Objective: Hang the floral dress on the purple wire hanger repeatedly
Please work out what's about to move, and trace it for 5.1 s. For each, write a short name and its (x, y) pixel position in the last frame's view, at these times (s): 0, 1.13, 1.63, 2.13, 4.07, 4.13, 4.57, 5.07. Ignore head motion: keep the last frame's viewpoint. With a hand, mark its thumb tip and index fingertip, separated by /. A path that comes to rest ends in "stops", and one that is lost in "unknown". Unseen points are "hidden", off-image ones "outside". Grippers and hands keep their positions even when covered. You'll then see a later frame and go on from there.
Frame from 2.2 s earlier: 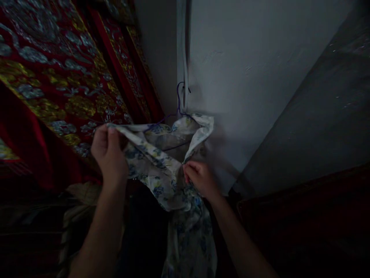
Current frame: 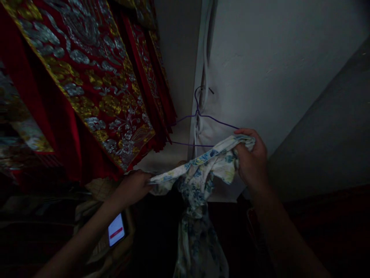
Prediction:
white floral dress: (198, 192) (204, 184) (209, 182) (201, 178) (198, 185) (200, 183) (193, 194) (192, 189)
purple wire hanger: (198, 124) (204, 122) (201, 117) (199, 117) (224, 130) (222, 122) (204, 126) (211, 124)
left hand: (153, 185)/(158, 183) (171, 134)/(176, 132) (164, 123)/(162, 124) (162, 125)/(160, 128) (163, 160)/(179, 163) (163, 162)/(179, 165) (174, 183)/(173, 177) (192, 205)/(186, 192)

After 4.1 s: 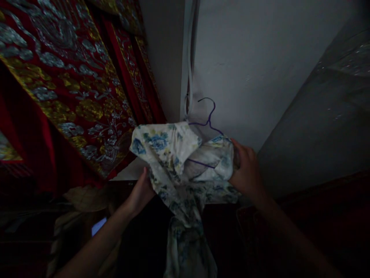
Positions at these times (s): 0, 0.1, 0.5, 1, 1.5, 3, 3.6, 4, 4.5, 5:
white floral dress: (184, 189) (186, 187) (178, 198) (179, 194) (181, 199) (194, 200) (190, 202) (185, 241) (195, 243) (196, 231)
purple wire hanger: (207, 134) (206, 127) (188, 131) stops
left hand: (149, 165)/(166, 167) (149, 167)/(166, 169) (161, 188)/(161, 182) (178, 210)/(173, 197) (166, 217)/(155, 204) (196, 142)/(195, 145) (158, 187)/(156, 185) (177, 202)/(179, 206) (191, 200)/(208, 211) (172, 219)/(177, 212)
right hand: (222, 163)/(229, 139) (221, 156)/(229, 132) (211, 165)/(208, 139) (185, 205)/(185, 216) (196, 207)/(196, 225) (199, 154)/(196, 166) (184, 216)/(186, 231) (192, 202)/(187, 204) (207, 214)/(197, 214) unknown

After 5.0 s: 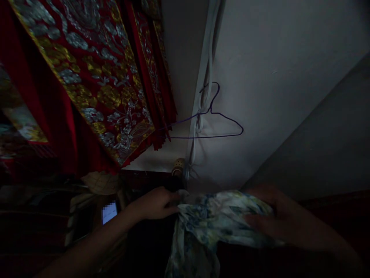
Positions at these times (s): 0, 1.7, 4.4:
white floral dress: (205, 224) (204, 199) (208, 236)
purple wire hanger: (207, 120) (221, 127) (193, 142)
left hand: (181, 210)/(186, 204) (177, 135)/(188, 123) (221, 159)/(224, 158)

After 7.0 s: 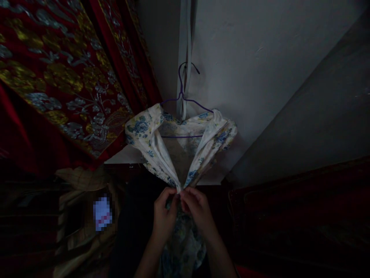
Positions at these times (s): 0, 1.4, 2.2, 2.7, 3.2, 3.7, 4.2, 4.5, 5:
white floral dress: (182, 176) (184, 176) (180, 185) (181, 207) (191, 220) (179, 188) (178, 184) (176, 182) (189, 175)
left hand: (178, 194)/(181, 197) (181, 143)/(181, 129) (135, 171)/(136, 171) (179, 183)/(183, 189) (197, 187)/(197, 198) (155, 171)/(150, 180) (136, 154)/(146, 150) (140, 123)/(148, 116) (157, 113)/(159, 119)
right hand: (181, 190)/(183, 201) (196, 127)/(193, 135) (186, 191)/(191, 201) (198, 178)/(188, 181) (200, 216)/(197, 206) (190, 135)/(185, 128) (210, 140)/(208, 143) (204, 142)/(201, 145) (234, 130)/(247, 101)

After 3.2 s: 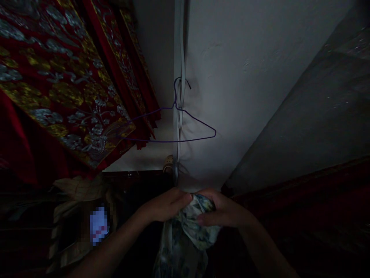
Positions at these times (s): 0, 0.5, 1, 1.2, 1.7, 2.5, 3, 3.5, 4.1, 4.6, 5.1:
white floral dress: (188, 228) (176, 196) (175, 191) (174, 190) (186, 182) (184, 176) (193, 167) (179, 202) (176, 182) (176, 184) (171, 184)
purple wire hanger: (175, 118) (175, 118) (180, 117) (181, 117) (180, 115) (176, 111) (172, 102) (130, 123) (196, 122) (182, 119) (182, 119)
left hand: (194, 194)/(194, 206) (152, 179)/(148, 188) (134, 162)/(144, 158) (138, 132)/(146, 125) (155, 122)/(156, 128) (143, 125)/(146, 127) (150, 120)/(146, 128) (145, 114)/(146, 124) unknown
right hand: (196, 223)/(194, 213) (186, 142)/(182, 135) (205, 147)/(204, 150) (200, 149)/(197, 152) (228, 137)/(238, 110) unknown

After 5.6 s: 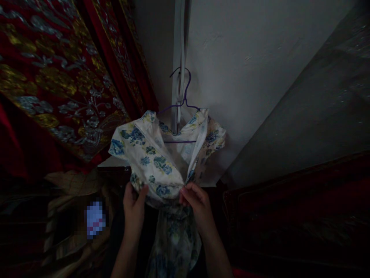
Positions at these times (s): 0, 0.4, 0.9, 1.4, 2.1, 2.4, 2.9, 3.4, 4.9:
white floral dress: (172, 181) (180, 177) (179, 171) (177, 178) (174, 195) (175, 220) (177, 212) (173, 195) (193, 172)
purple wire hanger: (183, 114) (183, 114) (183, 114) (183, 114) (183, 114) (183, 114) (183, 114) (183, 114) (188, 106)
left hand: (149, 186)/(142, 180) (181, 193)/(182, 196) (180, 185)/(183, 183) (161, 117)/(163, 120) (132, 172)/(135, 175) (175, 193)/(176, 178) (169, 191)/(164, 201) (143, 173)/(141, 178) (144, 121)/(146, 121)
right hand: (181, 187)/(182, 199) (177, 187)/(175, 200) (190, 123)/(186, 131) (185, 148)/(186, 158) (178, 188)/(177, 201) (191, 178)/(172, 186) (191, 177)/(188, 174) (192, 140)/(193, 143) unknown

